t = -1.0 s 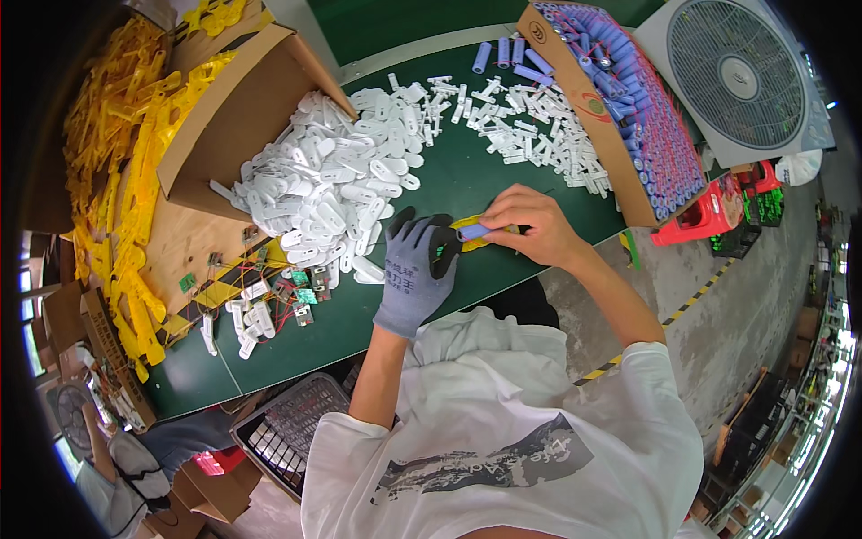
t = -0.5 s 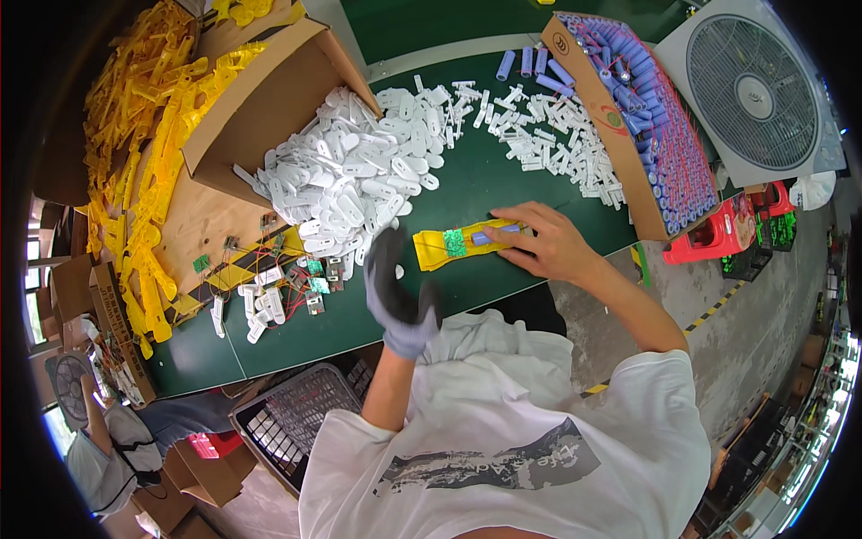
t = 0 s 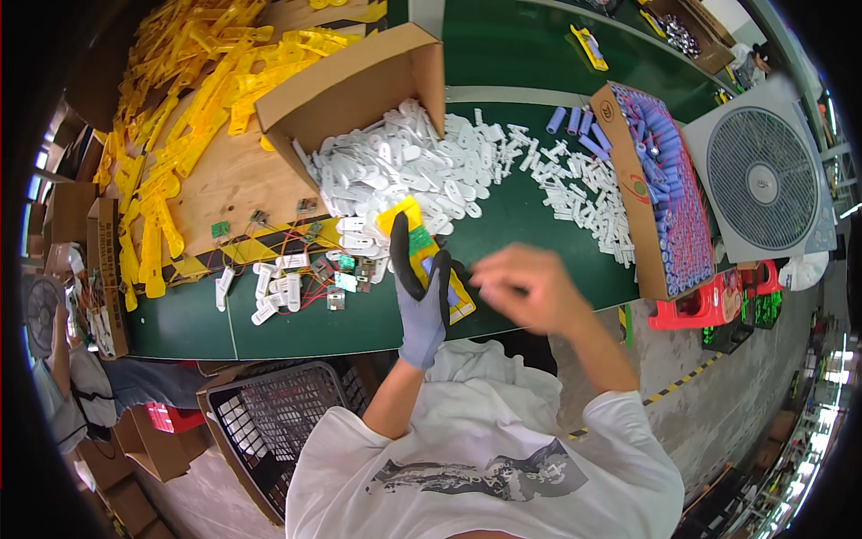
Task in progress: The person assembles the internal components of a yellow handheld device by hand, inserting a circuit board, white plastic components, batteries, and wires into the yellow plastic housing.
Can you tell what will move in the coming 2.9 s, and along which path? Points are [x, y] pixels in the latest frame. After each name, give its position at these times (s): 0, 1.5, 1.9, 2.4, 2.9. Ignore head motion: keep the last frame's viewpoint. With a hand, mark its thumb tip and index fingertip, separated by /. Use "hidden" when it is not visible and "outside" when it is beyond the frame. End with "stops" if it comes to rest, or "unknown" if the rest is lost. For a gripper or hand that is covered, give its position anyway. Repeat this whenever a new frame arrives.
yellow plastic housing: hidden [490, 265] [489, 266] [493, 265] [504, 244]
green circuit board with wires: hidden [487, 245] [488, 248] [495, 249] [512, 227]
left hand: [449, 263]/[401, 226] [492, 255]/[482, 227] [492, 255]/[486, 236] [494, 256]/[489, 237] [512, 235]/[514, 213]
right hand: [488, 280]/[483, 264] [503, 253]/[499, 236] [499, 264]/[499, 235] [504, 265]/[504, 235] [517, 258]/[526, 219]

